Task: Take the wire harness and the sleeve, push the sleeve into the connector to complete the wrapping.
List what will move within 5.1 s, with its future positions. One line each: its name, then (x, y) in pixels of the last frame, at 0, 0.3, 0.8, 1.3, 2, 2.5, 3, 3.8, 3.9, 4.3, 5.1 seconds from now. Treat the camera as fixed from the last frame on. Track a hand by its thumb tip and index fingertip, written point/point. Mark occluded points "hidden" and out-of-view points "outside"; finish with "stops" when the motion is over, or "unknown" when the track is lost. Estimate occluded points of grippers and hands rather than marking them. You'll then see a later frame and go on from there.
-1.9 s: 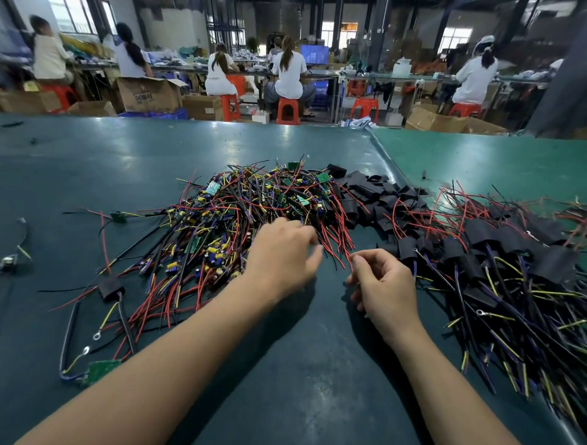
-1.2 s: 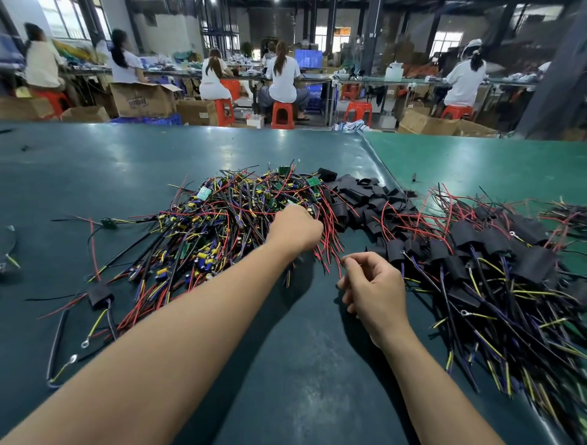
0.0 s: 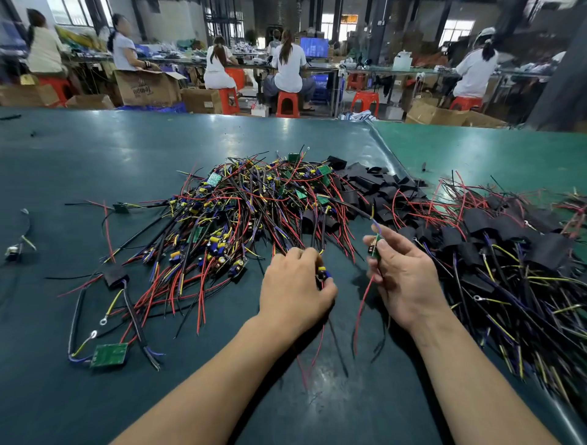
wire harness with small circuit board: (375, 246) (377, 244) (382, 242) (404, 240) (389, 235) (386, 246) (410, 233) (411, 242) (410, 242) stops
black rubber sleeve: (331, 223) (331, 223) (331, 223) (334, 223) (308, 258) (294, 270) (288, 257) (293, 256) (295, 257) (298, 259) (308, 272)
wire harness with small circuit board: (321, 273) (302, 269) (237, 253) hidden hidden hidden hidden hidden hidden hidden hidden
left hand: (332, 272)/(319, 261) (309, 273)/(301, 255) (253, 227)/(241, 208) (319, 224)/(337, 216) (308, 267)/(315, 244) (303, 276)/(308, 258) (294, 264)/(296, 243) (296, 262)/(299, 240) (299, 264)/(302, 242) (302, 267)/(306, 242) (307, 276)/(318, 259)
right hand: (373, 245)/(370, 228) (378, 248)/(368, 225) (381, 250)/(380, 228) (413, 248)/(409, 225) (402, 238)/(381, 226) (359, 235)/(371, 235) (392, 232)/(401, 221) (385, 236)/(408, 233) (385, 237)/(408, 234) (384, 246)/(406, 241) (385, 242)/(409, 238)

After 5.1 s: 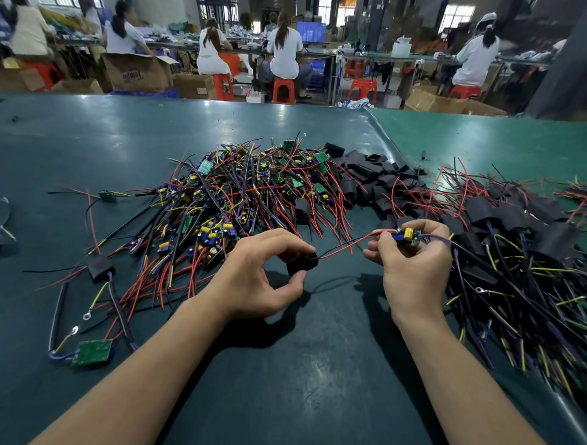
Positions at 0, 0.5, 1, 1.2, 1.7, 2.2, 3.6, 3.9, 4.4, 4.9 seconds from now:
wire harness with small circuit board: (406, 236) (378, 237) (338, 246) (331, 246) (326, 251) (325, 252) (334, 251) (334, 252) (333, 248) (337, 256)
black rubber sleeve: (302, 263) (300, 253) (314, 254) (314, 254) (311, 256) (311, 256) (324, 260) (324, 262) (321, 255) (324, 265)
left hand: (302, 267)/(313, 249) (304, 262)/(311, 240) (316, 266)/(320, 236) (317, 264)/(320, 236) (316, 264)/(318, 242) (315, 268)/(318, 237) (325, 274)/(315, 241) (324, 280)/(317, 242) (323, 278)/(314, 235) (319, 279)/(313, 246)
right hand: (383, 232)/(407, 227) (350, 240)/(372, 229) (343, 236)/(332, 237) (341, 239)/(338, 237) (337, 249)/(334, 247) (336, 253)/(341, 246) (347, 243)/(345, 247) stops

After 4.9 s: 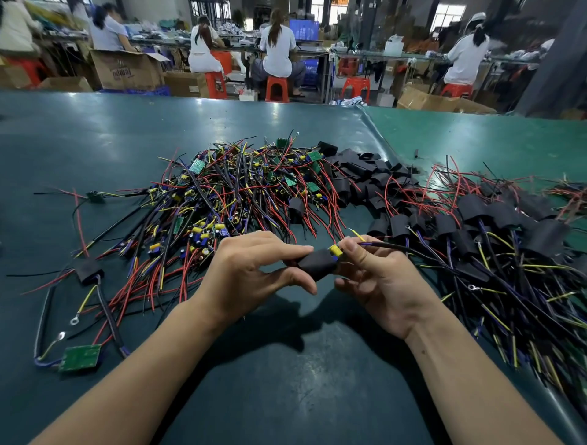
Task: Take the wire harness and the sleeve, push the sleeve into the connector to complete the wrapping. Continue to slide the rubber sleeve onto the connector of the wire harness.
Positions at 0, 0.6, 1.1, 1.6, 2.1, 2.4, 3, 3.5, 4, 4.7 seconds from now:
wire harness with small circuit board: (330, 255) (319, 245) (308, 255) (289, 264) (285, 265) (285, 269) (287, 269) (320, 236) (354, 217) hidden
black rubber sleeve: (317, 264) (307, 251) (296, 262) (284, 268) (279, 267) (282, 272) (282, 267) (317, 236) (352, 216) hidden
left hand: (313, 278)/(306, 245) (303, 267)/(298, 234) (307, 271)/(303, 243) (305, 260)/(310, 226) (294, 264)/(293, 239) (294, 262)/(302, 239) (293, 267)/(301, 240) (310, 251)/(300, 219) (300, 238)/(294, 206) (238, 231)/(229, 215)
right hand: (341, 243)/(342, 246) (334, 238)/(338, 245) (319, 247)/(325, 253) (295, 263)/(303, 262) (292, 270)/(302, 268) (289, 272)/(297, 270) (282, 275)/(281, 263) (339, 233)/(342, 231) (353, 220)/(354, 219) (360, 234)/(352, 231)

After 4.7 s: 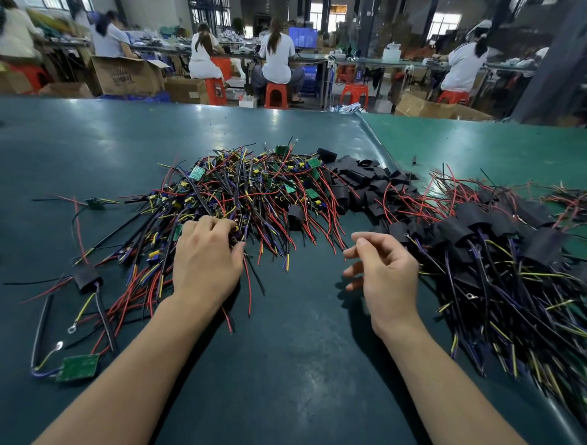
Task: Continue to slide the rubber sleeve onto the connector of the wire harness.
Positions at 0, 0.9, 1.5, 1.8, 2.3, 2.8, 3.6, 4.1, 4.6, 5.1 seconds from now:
wire harness with small circuit board: (225, 248) (385, 235) (385, 237) (406, 230) (417, 226) (385, 237) (390, 237) (393, 240) (398, 244) (380, 248)
black rubber sleeve: (295, 217) (295, 217) (295, 217) (295, 215) (305, 220) (281, 278) (284, 262) (290, 265) (274, 252) (286, 262)
left hand: (239, 238)/(229, 223) (291, 242)/(292, 239) (283, 255)/(288, 247) (298, 212)/(292, 206) (314, 223)/(303, 217) (286, 282)/(291, 272) (287, 271)/(287, 233) (291, 276)/(290, 234) (281, 260)/(273, 215) (289, 272)/(291, 226)
right hand: (360, 242)/(352, 239) (399, 225)/(386, 216) (416, 225)/(385, 222) (428, 228)/(415, 212) (434, 225)/(425, 208) (364, 234)/(369, 230) (383, 231)/(384, 234) (378, 232)/(379, 236) (373, 237)/(373, 240) (354, 242)/(354, 242)

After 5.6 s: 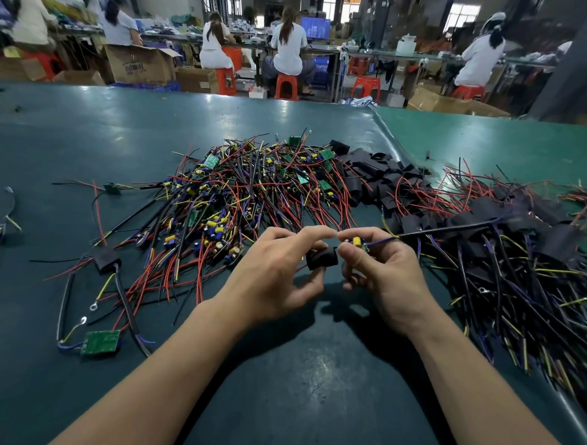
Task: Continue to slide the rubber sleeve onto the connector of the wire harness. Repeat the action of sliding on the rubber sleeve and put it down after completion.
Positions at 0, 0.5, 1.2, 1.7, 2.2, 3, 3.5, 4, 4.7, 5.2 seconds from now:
wire harness with small circuit board: (356, 244) (338, 246) (330, 250) (332, 243) (336, 232) (337, 229) (362, 226) hidden hidden hidden
black rubber sleeve: (322, 258) (321, 255) (316, 254) (319, 244) (324, 229) (334, 228) (360, 224) hidden hidden hidden
wire harness with small circuit board: hidden hidden hidden hidden hidden hidden hidden hidden (220, 226) (217, 211)
left hand: (322, 270)/(332, 228) (322, 267)/(330, 231) (320, 265)/(327, 235) (323, 245)/(323, 219) (319, 242)/(314, 215) (325, 249)/(325, 212) (328, 255)/(336, 218) (314, 249)/(318, 239) (233, 222)/(225, 219) (221, 196)/(215, 192)
right hand: (342, 248)/(337, 240) (344, 251)/(351, 241) (336, 257)/(345, 250) (337, 252)/(344, 242) (344, 240)/(350, 230) (345, 237)/(359, 222) (358, 227)/(352, 245) (413, 221)/(381, 225) (353, 233)/(344, 258) (354, 233)/(345, 254)

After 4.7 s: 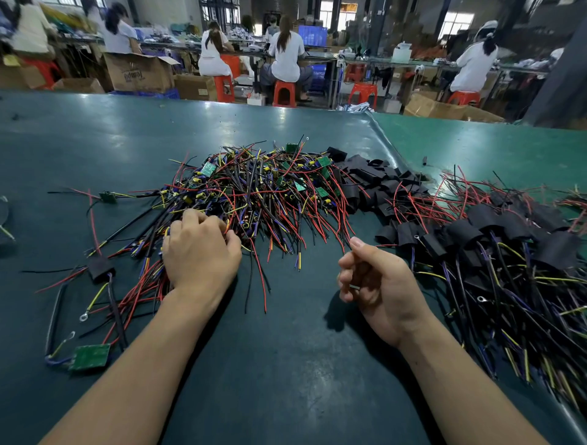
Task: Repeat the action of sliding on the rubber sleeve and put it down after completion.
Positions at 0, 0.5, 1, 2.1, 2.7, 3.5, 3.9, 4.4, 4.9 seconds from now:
wire harness with small circuit board: (216, 234) (212, 220) (317, 258) (371, 225) (380, 228) (467, 229) (465, 229) (409, 234) (413, 241)
black rubber sleeve: hidden hidden hidden hidden hidden hidden (376, 227) (275, 253) (281, 250)
left hand: (229, 229)/(220, 227) (216, 204)/(210, 200) (316, 253)/(336, 237) (328, 264)/(334, 251) (318, 260)/(318, 254) (393, 225)/(383, 216) (375, 239)/(368, 227) (276, 260)/(279, 230) (284, 260)/(285, 222)
right hand: (349, 241)/(340, 266) (349, 241)/(341, 262) (348, 230)/(320, 250) (378, 224)/(365, 219) (387, 232)/(379, 216) (469, 241)/(473, 221) (471, 240)/(472, 224) (398, 220)/(408, 224) (398, 227)/(399, 228)

